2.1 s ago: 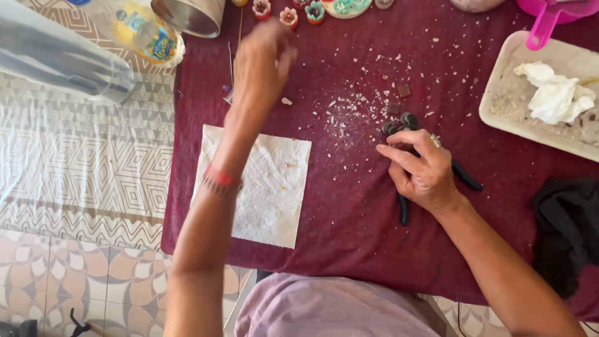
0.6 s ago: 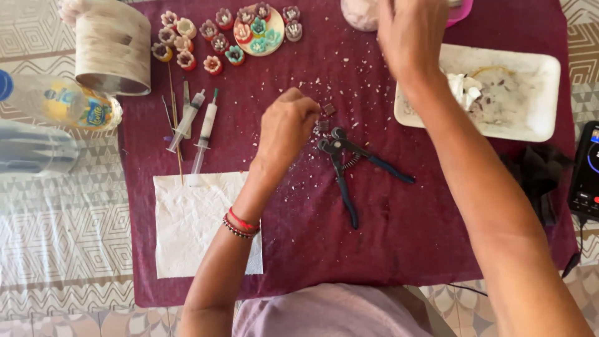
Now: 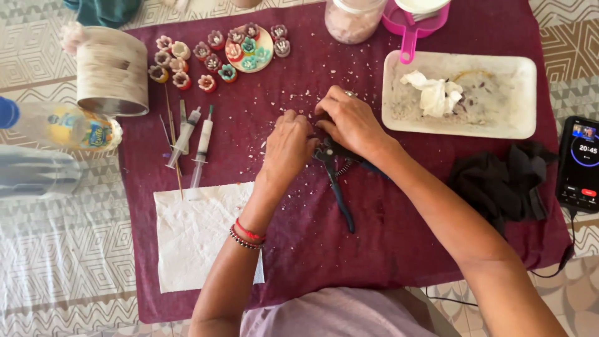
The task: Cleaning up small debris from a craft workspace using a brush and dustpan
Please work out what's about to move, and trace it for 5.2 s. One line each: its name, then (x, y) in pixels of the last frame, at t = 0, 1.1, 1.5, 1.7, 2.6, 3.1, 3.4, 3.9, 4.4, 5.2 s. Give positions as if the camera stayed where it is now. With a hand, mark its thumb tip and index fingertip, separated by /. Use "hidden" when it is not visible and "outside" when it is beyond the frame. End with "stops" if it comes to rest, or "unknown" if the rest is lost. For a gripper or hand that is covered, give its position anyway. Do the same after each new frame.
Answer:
pink dustpan: (415, 19) (415, 19) (415, 19) (415, 19) (415, 19) (415, 19) (415, 19) (406, 24) (373, 98) (345, 102)
small pink hand brush: hidden hidden hidden hidden hidden (418, 18) (418, 18) (420, 29) (422, 40) (377, 37)
blue-handled nippers: (339, 164) (339, 164) (339, 164) (339, 164) (430, 165) (438, 158) (428, 160) stops
white rectangular tray: (459, 95) (459, 95) (459, 95) (459, 95) (459, 93) (506, 91) stops
white round lid: (421, 4) (421, 4) (421, 4) (421, 4) (421, 4) (421, 4) (421, 4) outside outside outside
left hand: (315, 143)/(307, 136) (317, 144)/(318, 136) (274, 169)/(279, 165) (265, 187)/(271, 185) (392, 111)/(381, 94) (432, 110)/(427, 95) (396, 74)/(392, 58) (413, 35)/(418, 47) (357, 124)/(352, 135) (338, 136)/(336, 138)
right hand: (321, 126)/(321, 118) (349, 24)/(352, 33) unknown

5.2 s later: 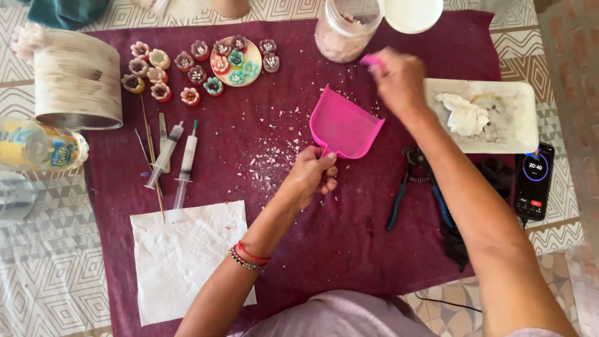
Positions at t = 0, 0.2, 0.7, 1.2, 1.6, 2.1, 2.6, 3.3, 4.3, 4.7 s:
pink dustpan: (344, 124) (346, 122) (344, 120) (346, 130) (351, 129) (355, 132) (358, 141) (372, 144) (524, 170) (551, 173)
small pink hand brush: (373, 62) (368, 61) (351, 75) (363, 88) (365, 107) (365, 116) (364, 117) (422, 137) (565, 177) (590, 177)
black cloth: (482, 198) (482, 198) (482, 198) (482, 198) (482, 198) (482, 198) (482, 198) (482, 198) (522, 199) (544, 189)
left hand: (334, 155)/(331, 156) (335, 153)/(332, 154) (337, 154)/(333, 155) (332, 166)/(331, 166) (331, 163)/(329, 164) (330, 165)/(329, 167) (331, 174)/(330, 175) (333, 174)/(330, 173) (442, 195)/(433, 193) (470, 192)/(464, 191)
right hand: (375, 63)/(369, 63) (368, 62)/(367, 70) (352, 76)/(352, 82) (367, 91)/(375, 97) (375, 100)/(376, 110) (372, 112)/(375, 116) (379, 107)/(375, 108) (431, 137)/(433, 145) (543, 196)/(575, 185) (565, 191)/(594, 183)

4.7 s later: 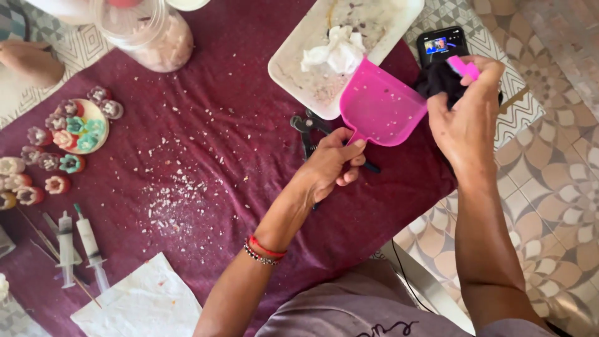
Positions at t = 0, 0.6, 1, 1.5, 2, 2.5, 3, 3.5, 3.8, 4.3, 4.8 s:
pink dustpan: (382, 106) (271, 142) (239, 164) (239, 168) (246, 201) (226, 218) (226, 214) (239, 214) (232, 219) (223, 211) (223, 209)
small pink hand brush: (463, 67) (283, 67) (218, 51) (221, 115) (239, 180) (215, 170) (213, 138) (246, 138) (234, 210) (192, 148) (184, 163)
black cloth: (445, 94) (457, 103) stops
left hand: (362, 141)/(356, 142) (269, 189)/(266, 188) (243, 203)/(240, 210) (246, 206)/(250, 204) (249, 239)/(247, 243) (234, 259)/(231, 263) (228, 257)/(232, 252) (238, 259)/(243, 251) (237, 260)/(241, 253) (229, 251)/(228, 255) (232, 249)/(233, 251)
right hand: (447, 95)/(466, 74) (288, 69)/(297, 74) (221, 58)/(230, 59) (227, 118)/(235, 115) (236, 173)/(248, 177) (215, 166)/(223, 166) (216, 139)/(225, 138) (247, 149)/(255, 151) (238, 208)/(244, 210) (196, 139)/(207, 143) (185, 157)/(197, 157)

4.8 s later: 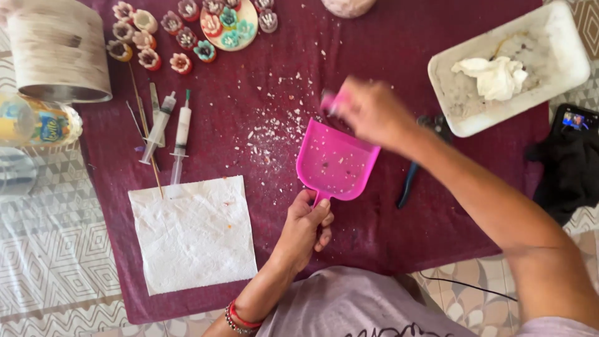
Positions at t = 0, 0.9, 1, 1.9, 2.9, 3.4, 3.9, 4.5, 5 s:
pink dustpan: (336, 161) (336, 164) (333, 166) (304, 148) (310, 159) (314, 166) (315, 163) (315, 166) (308, 177)
small pink hand brush: (333, 102) (369, 105) (347, 144) (287, 38) (299, 68) (293, 101) (313, 125) (335, 98) (298, 85)
left hand: (327, 201)/(324, 203) (324, 204)/(325, 201) (323, 205)/(324, 201) (301, 189)/(296, 193) (306, 199)/(303, 201) (313, 205)/(306, 206) (314, 206)/(307, 206) (311, 206)/(305, 209) (303, 217)/(298, 218)
right hand: (338, 97)/(349, 103) (376, 115)/(382, 116) (353, 140)/(358, 141) (293, 29)/(302, 40) (305, 66)/(312, 77) (296, 96)/(307, 107) (317, 115)/(326, 125) (341, 99)/(343, 107) (304, 85)/(308, 89)

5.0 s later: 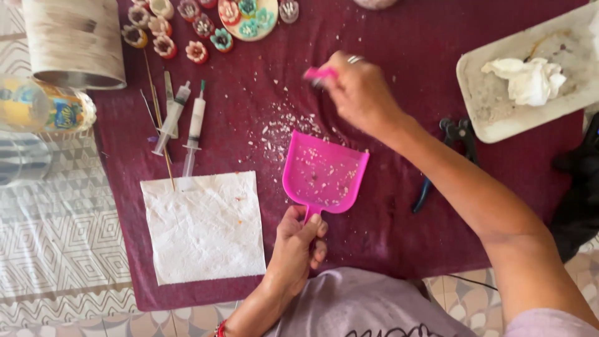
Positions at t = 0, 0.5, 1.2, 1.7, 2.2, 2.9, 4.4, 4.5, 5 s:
pink dustpan: (324, 173) (324, 172) (320, 182) (320, 183) (320, 185) (320, 188) (352, 161) (379, 137) (477, 63)
small pink hand brush: (320, 76) (309, 101) (321, 145) (350, 123) (361, 138) (350, 127) (411, 104) (444, 90) (552, 76)
left hand: (317, 213)/(311, 214) (317, 214)/(311, 216) (314, 223)/(308, 225) (308, 225)/(304, 226) (305, 224)/(300, 225) (306, 224)/(301, 225) (332, 206)/(329, 202) (356, 182)/(348, 181) (444, 97)/(446, 91)
right hand: (326, 75)/(329, 81) (315, 96)/(321, 107) (322, 142)/(331, 143) (351, 129)/(354, 133) (370, 145)/(369, 146) (353, 128)/(358, 137) (408, 112)/(432, 123) (442, 96)/(464, 107) (544, 88)/(562, 100)

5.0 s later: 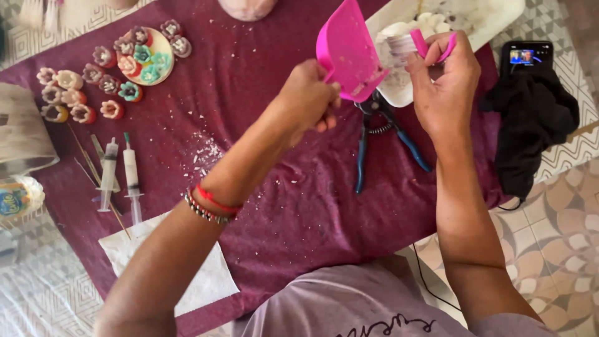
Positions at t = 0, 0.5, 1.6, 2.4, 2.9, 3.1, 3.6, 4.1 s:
pink dustpan: (351, 51) (401, 16) (238, 116) (247, 93) (248, 96) (249, 94) (242, 103) (211, 168)
small pink hand brush: (416, 44) (426, 44) (170, 31) (203, 34) (228, 34) (234, 32) (202, 35) (163, 118)
clear plastic jar of pink pieces: (248, 7) (248, 7) outside outside stops
left hand: (335, 91)/(337, 83) (368, 65)/(373, 49) (252, 150)/(254, 159) (262, 128)/(265, 130) (261, 129)/(261, 132) (263, 129)/(261, 131) (255, 140)/(256, 143) (228, 203)/(228, 209)
right hand: (416, 56)/(431, 63) (427, 57)/(435, 64) (172, 27)/(165, 4) (197, 48)/(208, 41) (228, 38)/(232, 35) (234, 36)/(239, 37) (205, 40)/(204, 35) (168, 127)/(164, 125)

